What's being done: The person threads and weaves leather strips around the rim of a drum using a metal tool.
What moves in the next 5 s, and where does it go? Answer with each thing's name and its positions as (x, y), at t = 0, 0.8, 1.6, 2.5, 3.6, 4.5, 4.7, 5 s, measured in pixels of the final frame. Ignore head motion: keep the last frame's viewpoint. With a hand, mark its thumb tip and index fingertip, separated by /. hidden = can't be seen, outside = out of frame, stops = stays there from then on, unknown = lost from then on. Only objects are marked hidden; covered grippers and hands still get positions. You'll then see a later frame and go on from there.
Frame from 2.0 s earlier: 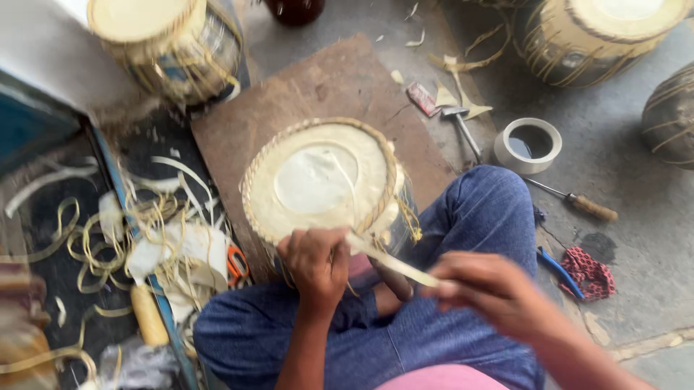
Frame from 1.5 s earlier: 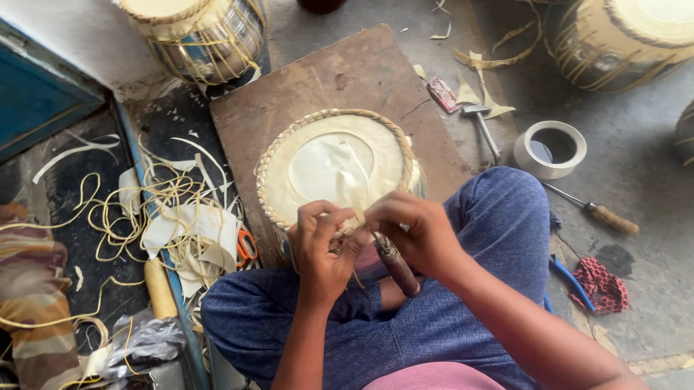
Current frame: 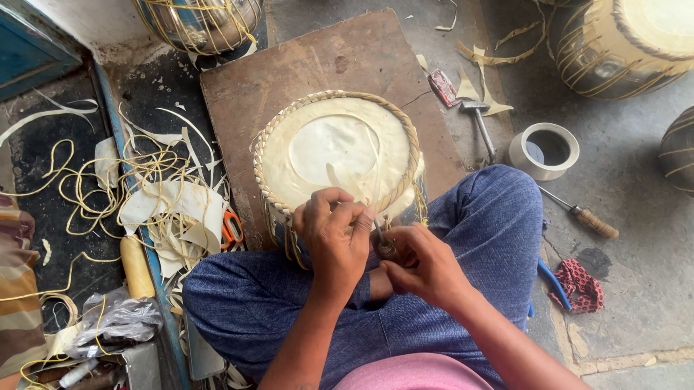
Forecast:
metal drum with braided hide head: (339, 173) (353, 166) (343, 168) (340, 174) (334, 145) (327, 139) (323, 142) (327, 144)
awl with dark wooden handle: (384, 245) (414, 231) (406, 290) hidden (421, 206) (411, 206) (406, 204) (396, 204)
pale leather strip: (334, 179) (364, 144) hidden hidden (344, 78) (344, 78) (344, 78) (355, 120)
pale leather strip: (375, 160) (375, 160) (379, 239) (388, 201) stops
left hand: (373, 209)/(365, 210) (382, 173)/(386, 165) (381, 218)/(360, 178) (363, 213)/(363, 188) (384, 160)/(354, 142) (377, 146)/(345, 135) (373, 143)/(343, 136) (368, 145)/(351, 144)
right hand: (386, 267)/(387, 237) (411, 259)/(418, 226) (383, 214)/(393, 209) (406, 292)/(406, 279) (420, 227)/(422, 188) (410, 222)/(412, 185) (408, 217)/(406, 184) (393, 216)/(381, 177)

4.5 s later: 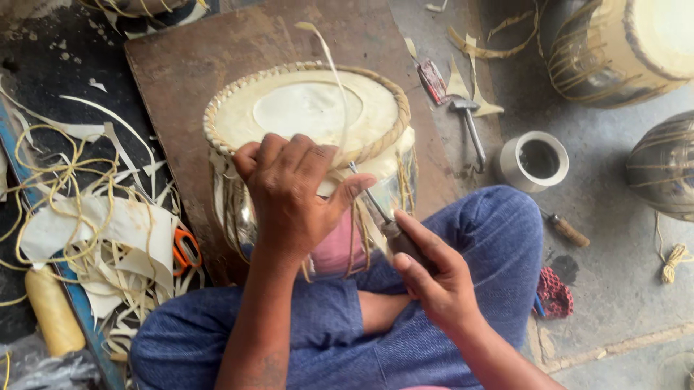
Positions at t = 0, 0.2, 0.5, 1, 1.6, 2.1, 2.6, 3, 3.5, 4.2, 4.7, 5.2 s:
metal drum with braided hide head: (310, 160) (308, 165) (314, 167) (321, 185) (324, 192) (319, 193) (317, 191) (315, 191) (294, 178) (310, 190) (303, 193) (307, 200)
awl with dark wooden handle: (397, 236) (393, 236) (390, 244) (391, 302) (388, 293) (388, 293) (388, 293) (388, 293) (365, 271) (365, 302) (366, 323) (369, 319)
pale leather strip: (337, 81) (337, 81) (347, 138) (355, 193) (364, 249) (342, 227) (356, 228) (369, 225) hidden hidden (370, 296) (349, 293)
pale leather strip: (375, 236) (375, 236) (375, 236) (403, 294) (391, 310) (391, 310) (391, 310) (391, 310) (391, 310) (391, 310) (370, 261) (384, 299)
left hand: (375, 177)/(333, 157) (370, 174)/(331, 158) (366, 176)/(341, 169) (359, 261)/(371, 256) (362, 241)/(357, 243) (358, 244)/(349, 238) (365, 241)/(350, 242) (368, 246)/(364, 232) (341, 212)/(339, 195) (357, 258)/(356, 254) (350, 266)/(352, 252) (345, 270)/(351, 258)
right hand: (398, 258)/(401, 214) (398, 256)/(395, 213) (391, 265)/(374, 213) (383, 268)/(377, 281) (379, 248)/(378, 236) (383, 238)/(382, 208) (380, 236)/(378, 209) (380, 225)/(384, 200) (369, 284)/(341, 265) (370, 342)/(357, 330) (375, 274)/(383, 267) (381, 293)/(387, 288)

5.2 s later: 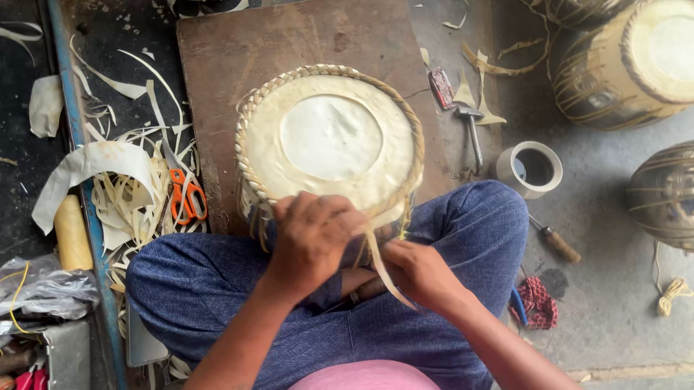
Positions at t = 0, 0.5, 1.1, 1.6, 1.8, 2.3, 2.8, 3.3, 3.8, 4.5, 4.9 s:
metal drum with braided hide head: (329, 157) (335, 140) (326, 142) (332, 141) (331, 132) (320, 132) (324, 134) (320, 142) (331, 149) stops
awl with dark wooden handle: (367, 290) (438, 295) (569, 154) (584, 164) (450, 107) (329, 107) (318, 153) (332, 173) (346, 170) stops
pale leather strip: (359, 255) (359, 255) (359, 255) (359, 255) (359, 255) (359, 255) (359, 255) (359, 255) (332, 267) (322, 265) (313, 285)
pale leather strip: (384, 273) (409, 272) (358, 262) stops
left hand: (355, 228)/(364, 216) (356, 237)/(354, 228) (352, 236)/(343, 226) (339, 207)/(333, 207) (335, 203)/(330, 192) (330, 191)/(323, 180) (322, 197)/(316, 180) (307, 224)/(300, 217) (334, 274)/(325, 277) (320, 280)/(320, 284) (316, 273)/(334, 269)
right hand: (382, 267)/(389, 263) (448, 309)/(434, 286) (562, 160)/(583, 147) (567, 124)/(573, 125) (420, 109)/(421, 111) (349, 66)/(346, 71) (327, 106)/(318, 122) (346, 110)/(337, 123) (375, 230)/(374, 232) (349, 292)/(344, 293) (351, 308)/(344, 301)

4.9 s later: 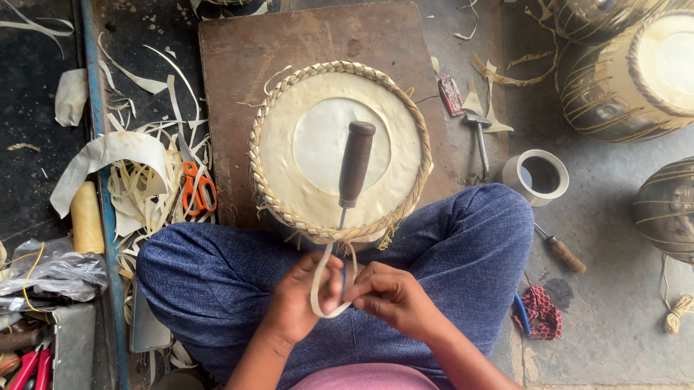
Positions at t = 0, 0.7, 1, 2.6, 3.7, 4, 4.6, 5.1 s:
awl with dark wooden handle: (354, 171) (354, 171) (354, 171) (397, 134) (388, 284) (388, 284) (388, 297) (569, 229)
pale leather strip: (319, 284) (322, 276) (320, 276) (359, 218) (420, 183) (407, 272) (368, 176) (368, 176)
left hand: (323, 269)/(340, 267) (330, 258)/(331, 254) (321, 252)/(322, 250) (347, 254)/(367, 243) (352, 240)/(347, 223) (346, 234)/(348, 225) (344, 238)/(338, 227) (337, 238)/(334, 226)
right hand: (355, 305)/(348, 298) (370, 263)/(370, 245) (364, 272)/(363, 260) (433, 45)/(404, 64) (388, 184)/(387, 189) (361, 225)/(355, 216) (392, 299)/(395, 282) (585, 208)/(572, 199)

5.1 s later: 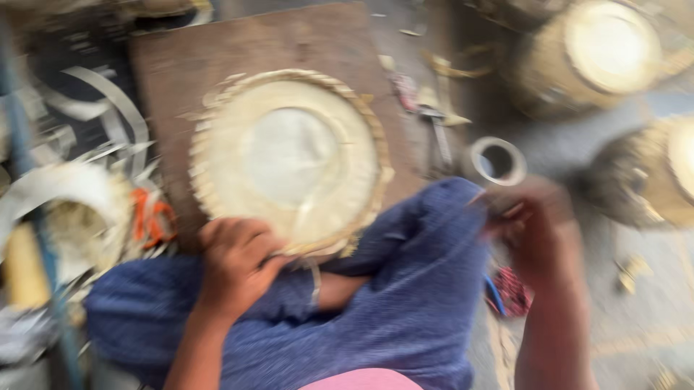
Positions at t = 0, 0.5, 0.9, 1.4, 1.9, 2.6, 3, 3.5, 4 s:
metal drum with braided hide head: (291, 166) (269, 166) (279, 162) (278, 157) (283, 158) (282, 168) (280, 177) (280, 168) (280, 168)
awl with dark wooden handle: (507, 217) (508, 149) (508, 147) (303, 136) (262, 168) (273, 191) (268, 181) stops
pale leather strip: (316, 282) (316, 282) (316, 282) (316, 282) (316, 282) (316, 282) (316, 282) (300, 297) (290, 285)
left hand: (285, 257)/(280, 245) (294, 259)/(282, 242) (293, 234)/(276, 219) (281, 214)/(276, 212) (269, 207)/(268, 194) (262, 216)/(262, 209) (260, 233)/(254, 227) (292, 285)/(296, 285) (302, 287)/(300, 276)
right hand: (518, 196)/(506, 190) (506, 153)/(519, 140) (452, 122)/(455, 111) (303, 102)/(294, 115) (254, 116)/(246, 136) (224, 103)/(253, 137) (281, 134)/(280, 138) (305, 310)/(304, 314) (316, 297)/(314, 289)

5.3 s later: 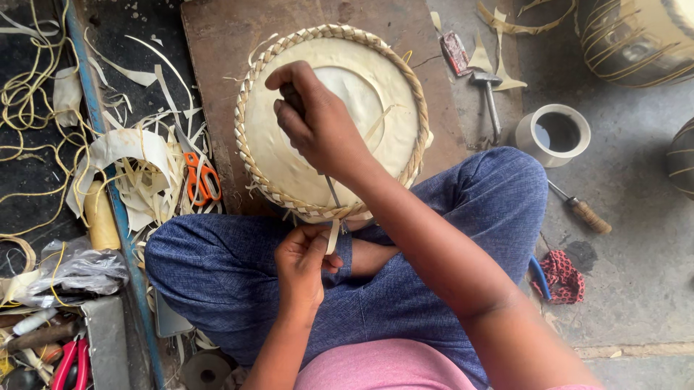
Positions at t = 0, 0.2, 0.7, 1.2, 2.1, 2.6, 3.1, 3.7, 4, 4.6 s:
awl with dark wooden handle: (311, 132) (312, 130) (310, 128) (312, 133) (314, 133) (310, 126) (370, 273) stops
pale leather strip: (333, 236) (332, 237) (332, 235) (339, 233) (340, 232) hidden hidden (374, 215) (364, 217) (383, 209)
left hand: (324, 235)/(328, 233) (327, 234)/(331, 234) (325, 234)/(328, 236) (334, 230)/(338, 228) (335, 224)/(335, 225) (336, 224)/(349, 214) (341, 222)/(331, 211) (335, 220)/(337, 206) (343, 229)/(331, 211) (353, 216)/(339, 215)
right hand: (277, 104)/(276, 86) (281, 102)/(279, 85) (280, 98)/(279, 81) (280, 103)/(277, 84) (276, 111)/(282, 91) (284, 116)/(304, 69) (391, 258)/(368, 243) (347, 214)/(348, 199) (356, 205)/(359, 198) (348, 193)/(347, 191)

